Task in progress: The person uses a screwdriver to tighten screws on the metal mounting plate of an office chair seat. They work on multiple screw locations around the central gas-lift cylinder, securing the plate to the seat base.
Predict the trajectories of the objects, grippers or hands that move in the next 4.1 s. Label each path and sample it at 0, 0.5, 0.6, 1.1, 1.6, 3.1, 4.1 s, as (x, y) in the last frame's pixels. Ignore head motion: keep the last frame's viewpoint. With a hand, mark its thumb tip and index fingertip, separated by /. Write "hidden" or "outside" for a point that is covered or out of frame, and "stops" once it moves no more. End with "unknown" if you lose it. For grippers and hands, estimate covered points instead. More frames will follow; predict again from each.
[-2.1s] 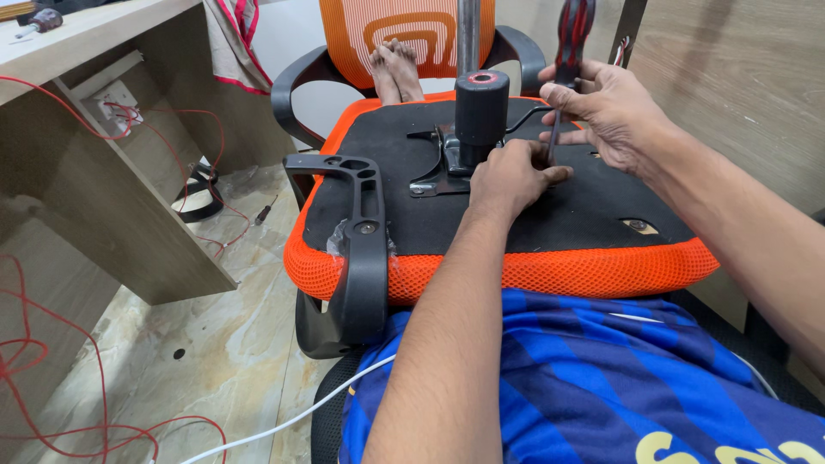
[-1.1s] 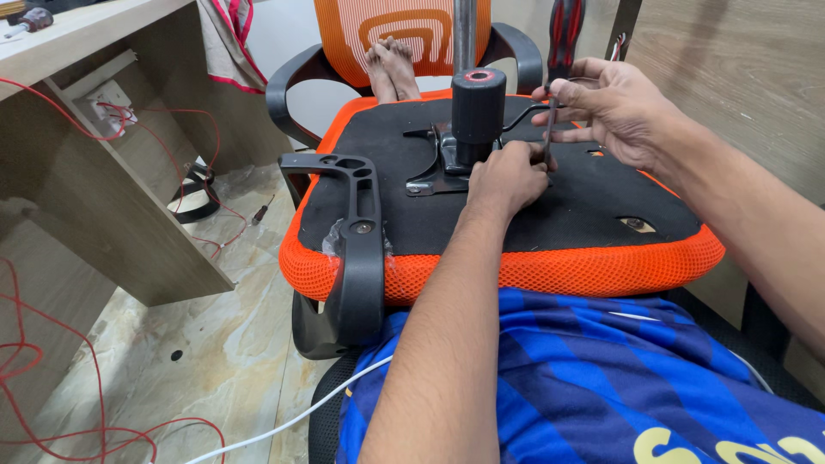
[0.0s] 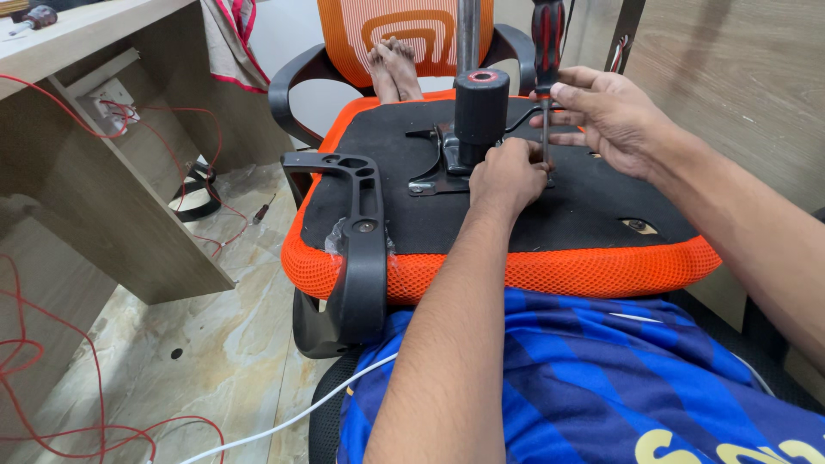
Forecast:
red and black screwdriver: (547, 75) (551, 78) (548, 78) (553, 79) (589, 83) (550, 82) (571, 79)
right hand: (554, 87)/(544, 79) (548, 90)/(533, 87) (548, 91)/(533, 88) (542, 90)/(531, 87) (541, 100)/(555, 105) (546, 103)/(532, 93) (542, 98)/(555, 80)

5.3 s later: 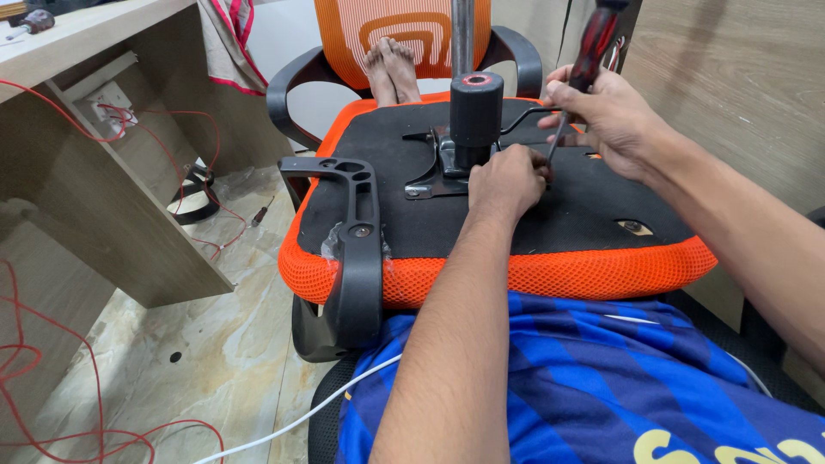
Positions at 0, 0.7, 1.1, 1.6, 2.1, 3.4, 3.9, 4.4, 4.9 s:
red and black screwdriver: (581, 80) (542, 85) (545, 83) (558, 78) (556, 80) (540, 82) (555, 83) (547, 83) (548, 80)
right hand: (548, 87)/(552, 86) (549, 92)/(530, 84) (534, 102)/(542, 89) (552, 93)/(529, 76) (532, 97)/(534, 82) (531, 104)/(528, 92) (550, 85)/(540, 74) (544, 75)/(528, 67) (531, 88)/(533, 70)

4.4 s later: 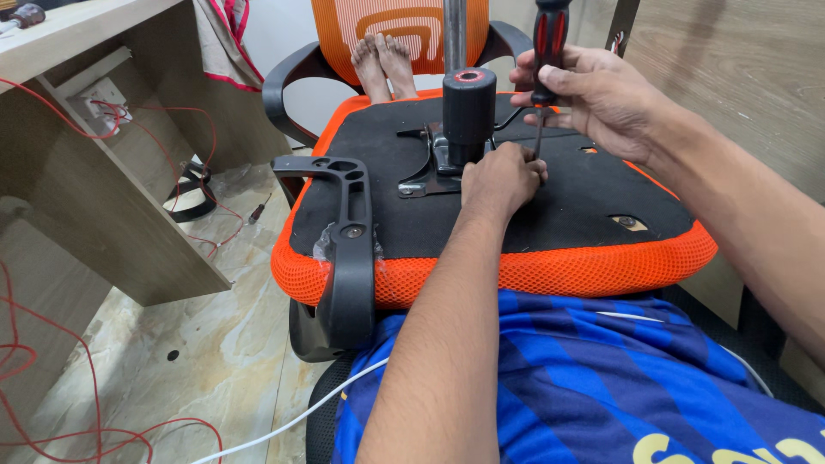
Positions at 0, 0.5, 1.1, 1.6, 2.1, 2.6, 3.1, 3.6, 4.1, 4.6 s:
red and black screwdriver: (545, 80) (547, 77) (553, 80) (559, 79) (555, 78) (547, 87) (657, 95) (669, 91) (678, 95) (677, 94)
small black screw: hidden hidden hidden hidden hidden hidden (621, 215) (636, 216) stops
left hand: (541, 168)/(540, 177) (542, 166)/(537, 166) (544, 170)/(542, 176) (542, 170)/(541, 171) (534, 170)/(540, 182) (540, 171)/(542, 179) (529, 197)/(542, 180) (528, 207)/(540, 183) (524, 203)/(540, 183) (612, 189)/(627, 176)
right hand: (543, 72)/(527, 64) (530, 85)/(532, 67) (543, 69)/(544, 56) (544, 74)/(540, 65) (541, 82)/(530, 76) (535, 88)/(528, 86) (662, 91)/(639, 94) (670, 94)/(648, 95) (646, 108)/(644, 106) (680, 59)/(662, 99)

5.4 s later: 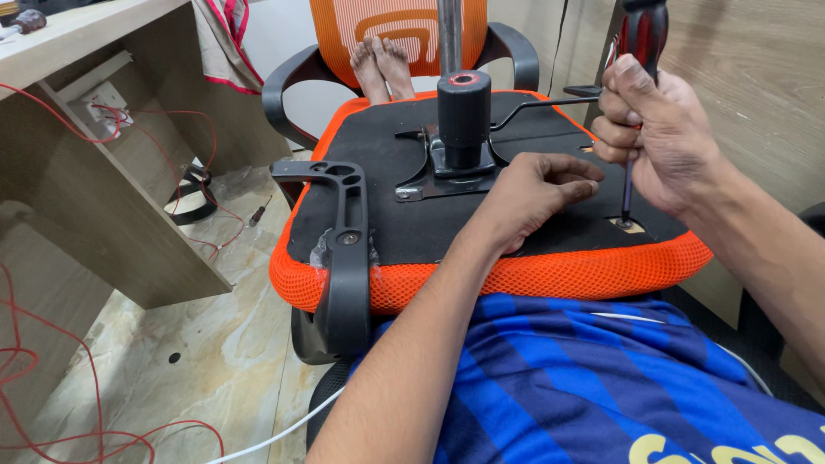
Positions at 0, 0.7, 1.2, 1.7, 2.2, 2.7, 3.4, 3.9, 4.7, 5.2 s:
red and black screwdriver: (637, 90) (663, 85) (668, 87) (631, 98) (629, 97) (629, 96) (642, 92) (626, 95) stops
left hand: (598, 188)/(602, 175) (617, 219)/(621, 198) (622, 228)/(622, 205) (625, 221)/(626, 208) (625, 226)/(615, 200) (630, 229)/(623, 212) (626, 216)/(609, 211) (628, 215)/(608, 212) (633, 226)/(627, 216) (633, 229)/(620, 213)
right hand: (632, 57)/(621, 95) (641, 48)/(653, 68) (672, 30)/(680, 95) (676, 53)/(619, 80) (663, 58)/(619, 83) (658, 66)/(622, 85) (649, 79)/(643, 67) (657, 69)/(622, 67) (654, 76)/(626, 64) (637, 84)/(633, 56)

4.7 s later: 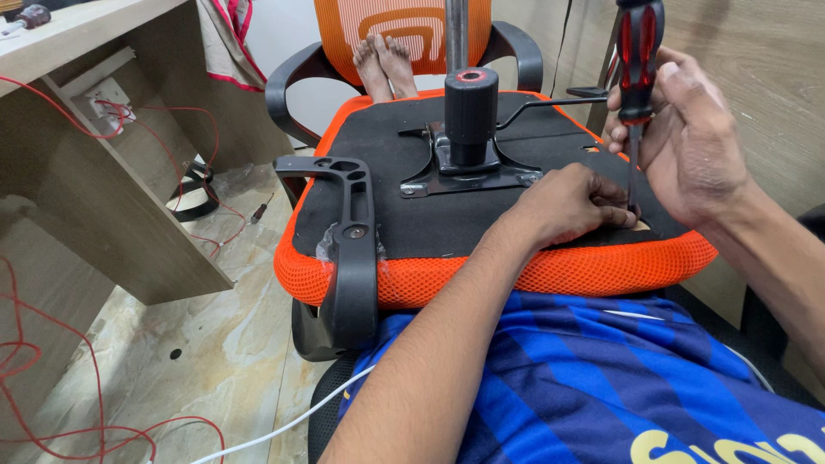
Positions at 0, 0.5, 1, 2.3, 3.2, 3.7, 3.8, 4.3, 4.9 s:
red and black screwdriver: (635, 97) (631, 95) (639, 95) (635, 93) (613, 102) (627, 95) stops
left hand: (639, 227)/(633, 217) (639, 230)/(625, 214) (638, 231)/(612, 219) (640, 226)/(603, 225) (640, 226)/(607, 220) (640, 229)/(598, 223) (640, 221)/(627, 213) (646, 221)/(629, 216) (643, 226)/(605, 224)
right hand: (662, 77)/(635, 65) (646, 85)/(641, 57) (638, 88)/(645, 53) (643, 82)/(642, 61) (613, 97)/(615, 73) (625, 84)/(631, 60) (630, 88)/(625, 66) (638, 89)/(623, 68) (618, 99)/(626, 67)

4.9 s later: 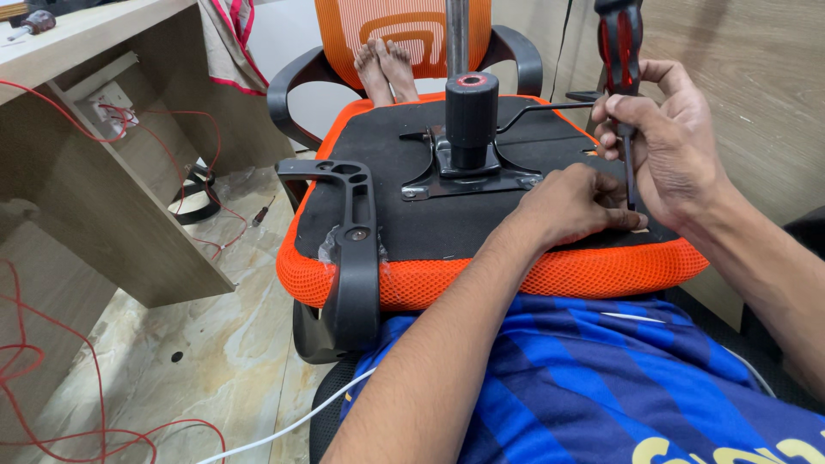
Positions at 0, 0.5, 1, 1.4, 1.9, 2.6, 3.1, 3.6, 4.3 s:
red and black screwdriver: (624, 101) (604, 104) (624, 99) (632, 98) (604, 107) (611, 108) (636, 104) (632, 106) (621, 109)
left hand: (642, 228)/(605, 227) (646, 229)/(617, 223) (645, 227)/(634, 220) (638, 225)/(634, 220) (635, 227)/(630, 219) (632, 229)/(634, 212) (640, 231)/(620, 226) (641, 231)/(621, 229) (645, 233)/(631, 230)
right hand: (617, 103)/(625, 71) (612, 110)/(613, 86) (621, 106)/(617, 83) (623, 108)/(640, 69) (594, 121)/(622, 78) (593, 126)/(620, 87) (638, 113)/(647, 80) (619, 118)/(641, 87) (639, 107)/(617, 97)

